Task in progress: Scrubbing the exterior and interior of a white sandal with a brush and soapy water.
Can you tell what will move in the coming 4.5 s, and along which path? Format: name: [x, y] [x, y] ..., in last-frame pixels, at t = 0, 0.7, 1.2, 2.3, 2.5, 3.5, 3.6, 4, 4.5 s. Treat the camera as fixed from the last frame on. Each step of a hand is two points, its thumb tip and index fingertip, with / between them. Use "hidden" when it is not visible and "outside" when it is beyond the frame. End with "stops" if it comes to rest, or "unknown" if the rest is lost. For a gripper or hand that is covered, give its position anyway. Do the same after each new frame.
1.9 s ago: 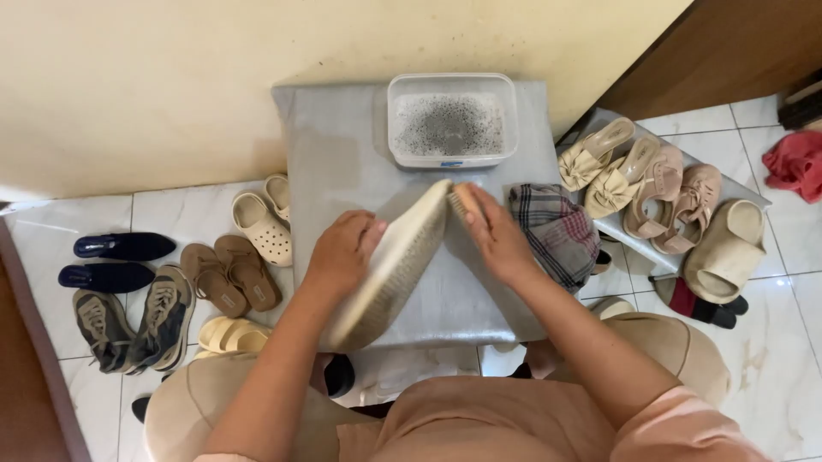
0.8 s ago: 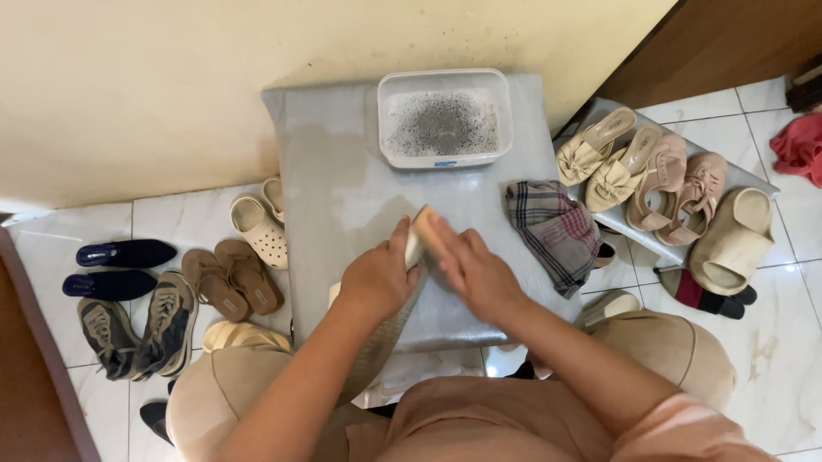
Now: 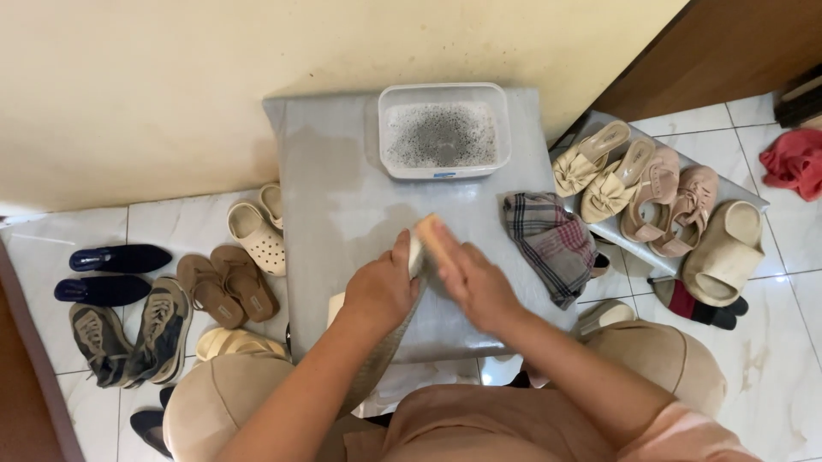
white slide sandal: [381, 321] [382, 325] [383, 323] [384, 322] [382, 324] [383, 321] [383, 321] [384, 322] [374, 247]
wooden scrub brush: [437, 244] [435, 254] [449, 242] [450, 239] [435, 259] [448, 238] [456, 237] [459, 243] [518, 212]
left hand: [413, 281]/[399, 236] [414, 281]/[400, 237] [416, 282]/[402, 237] [415, 279]/[402, 236] [416, 281]/[402, 237] [414, 279]/[400, 235] [417, 280]/[402, 235] [416, 280]/[404, 234] [380, 275]/[362, 228]
right hand: [441, 270]/[437, 226] [439, 281]/[434, 234] [447, 260]/[447, 218] [452, 255]/[450, 215] [441, 278]/[438, 234] [454, 254]/[448, 216] [456, 248]/[454, 217] [461, 244]/[454, 221] [527, 222]/[522, 177]

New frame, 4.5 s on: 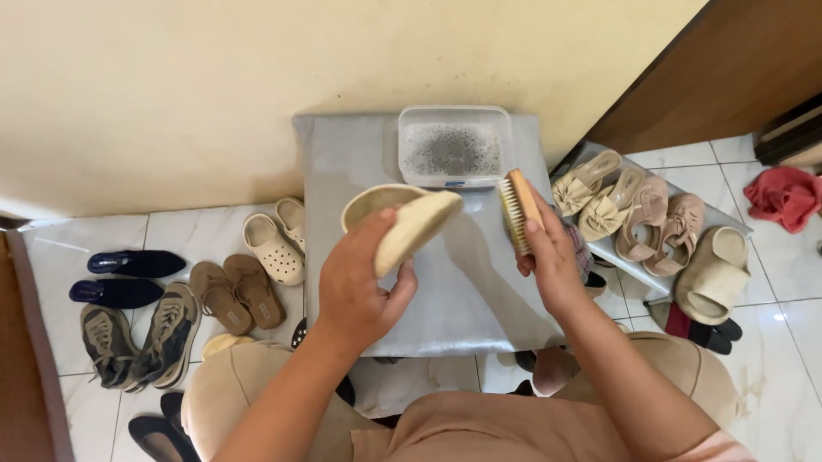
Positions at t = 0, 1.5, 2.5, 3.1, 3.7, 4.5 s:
white slide sandal: [398, 228] [399, 268] [402, 264] [397, 268] [361, 267] [371, 266]
wooden scrub brush: [520, 212] [489, 300] [486, 313] [496, 252] [492, 246] [492, 233]
left hand: [400, 257]/[390, 208] [465, 281]/[455, 240] [443, 277]/[448, 238] [448, 275]/[449, 240] [464, 304]/[451, 233] [383, 269]/[360, 231]
right hand: [528, 219]/[524, 182] [496, 336]/[468, 276] [497, 346]/[460, 298] [503, 266]/[481, 220] [496, 253]/[487, 228] [507, 222]/[484, 236]

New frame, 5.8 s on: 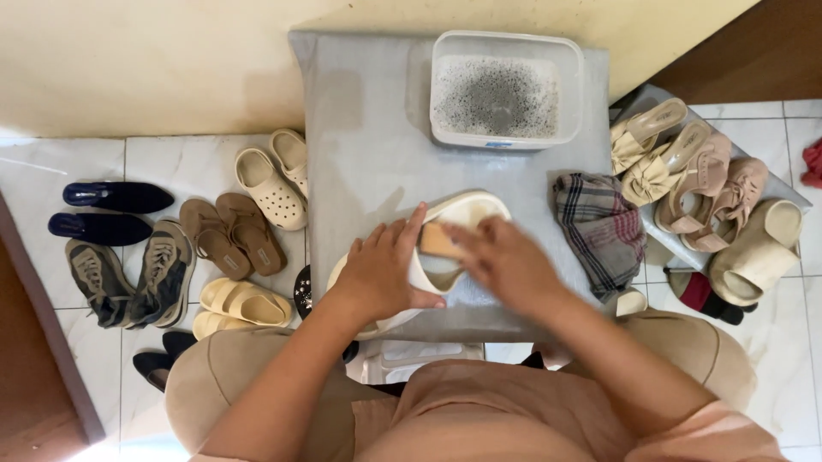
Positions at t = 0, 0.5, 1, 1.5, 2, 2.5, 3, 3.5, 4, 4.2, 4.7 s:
wooden scrub brush: [452, 243] [481, 217] [454, 228] [464, 231] [490, 201] [451, 255] [434, 257] [434, 255] [438, 260] stops
right hand: [464, 262]/[446, 228] [501, 229]/[489, 209] [471, 244]/[449, 230] [481, 238]/[470, 205] [509, 219]/[489, 202] [452, 266]/[448, 230] [432, 283]/[423, 282] [432, 283]/[416, 273] [447, 290]/[426, 277] [436, 289]/[421, 278] [452, 282]/[427, 266]

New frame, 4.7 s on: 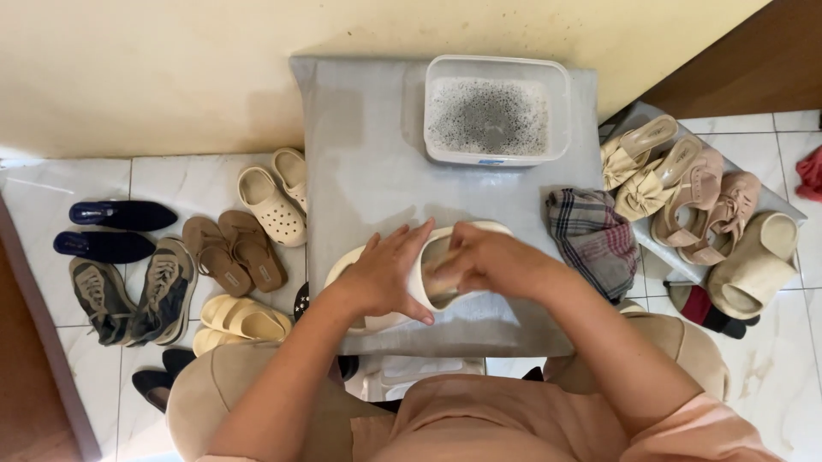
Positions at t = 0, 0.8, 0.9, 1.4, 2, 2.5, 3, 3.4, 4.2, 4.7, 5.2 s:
wooden scrub brush: [442, 273] [460, 257] [496, 230] [475, 260] [510, 226] [486, 249] [476, 259] [462, 273] [475, 268] [515, 239] [510, 241]
right hand: [450, 296]/[425, 280] [480, 271]/[473, 242] [509, 252]/[495, 230] [484, 283]/[474, 254] [509, 257]/[512, 222] [487, 277]/[486, 230] [477, 292]/[472, 246] [471, 307]/[456, 261] [492, 300]/[470, 252] [519, 270]/[519, 224] [509, 271]/[513, 226]

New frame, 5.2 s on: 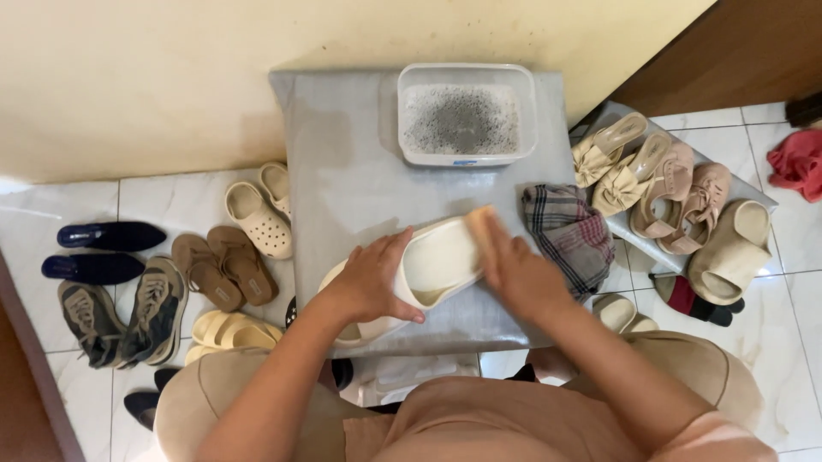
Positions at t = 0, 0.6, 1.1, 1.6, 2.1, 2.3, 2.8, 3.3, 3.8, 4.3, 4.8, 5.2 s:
wooden scrub brush: [487, 236] [447, 270] [472, 235] [478, 231] [460, 254] [477, 242] [488, 231] [442, 248] [455, 237] [495, 235] [483, 239] [476, 230]
right hand: [488, 266]/[489, 222] [457, 303]/[440, 257] [479, 262]/[467, 221] [481, 256]/[473, 216] [466, 285]/[458, 239] [484, 268]/[478, 225] [485, 257]/[486, 214] [441, 277]/[441, 229] [458, 257]/[453, 215] [497, 266]/[498, 221] [484, 273]/[485, 225] [477, 261]/[472, 222]

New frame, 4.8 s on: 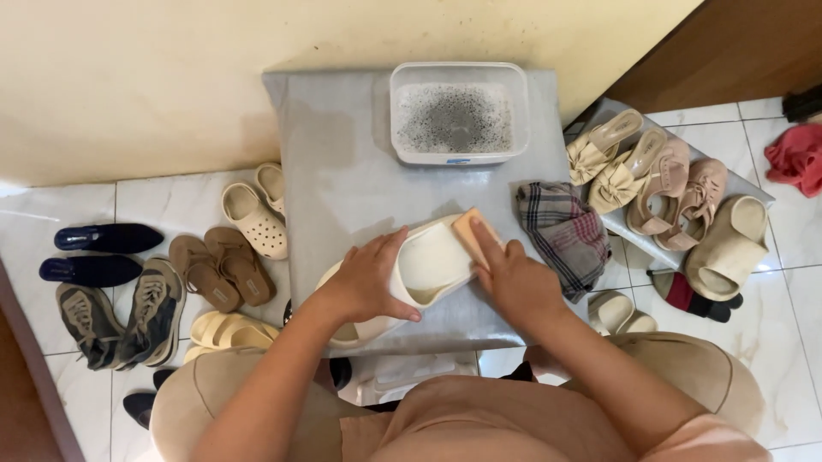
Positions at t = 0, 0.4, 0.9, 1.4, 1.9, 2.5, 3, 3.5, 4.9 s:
white slide sandal: [405, 278] [404, 278] [405, 279] [407, 284] [403, 288] [407, 289] [404, 294] [404, 302] [423, 319]
wooden scrub brush: [478, 237] [470, 229] [497, 215] [523, 237] [552, 265] [511, 251] [519, 251] [449, 263] [483, 255]
left hand: [419, 320]/[403, 232] [422, 322]/[406, 233] [425, 322]/[406, 233] [430, 299]/[404, 249] [369, 291]/[384, 282] [466, 275]/[413, 271] [405, 284]/[409, 271] [412, 284]/[409, 267] [433, 311]/[435, 286]
right hand: [479, 271]/[479, 223] [472, 260]/[467, 220] [494, 241]/[497, 201] [522, 270]/[523, 216] [549, 282]/[554, 237] [505, 270]/[521, 232] [528, 272]/[533, 234] [455, 300]/[451, 259] [499, 285]/[482, 250]

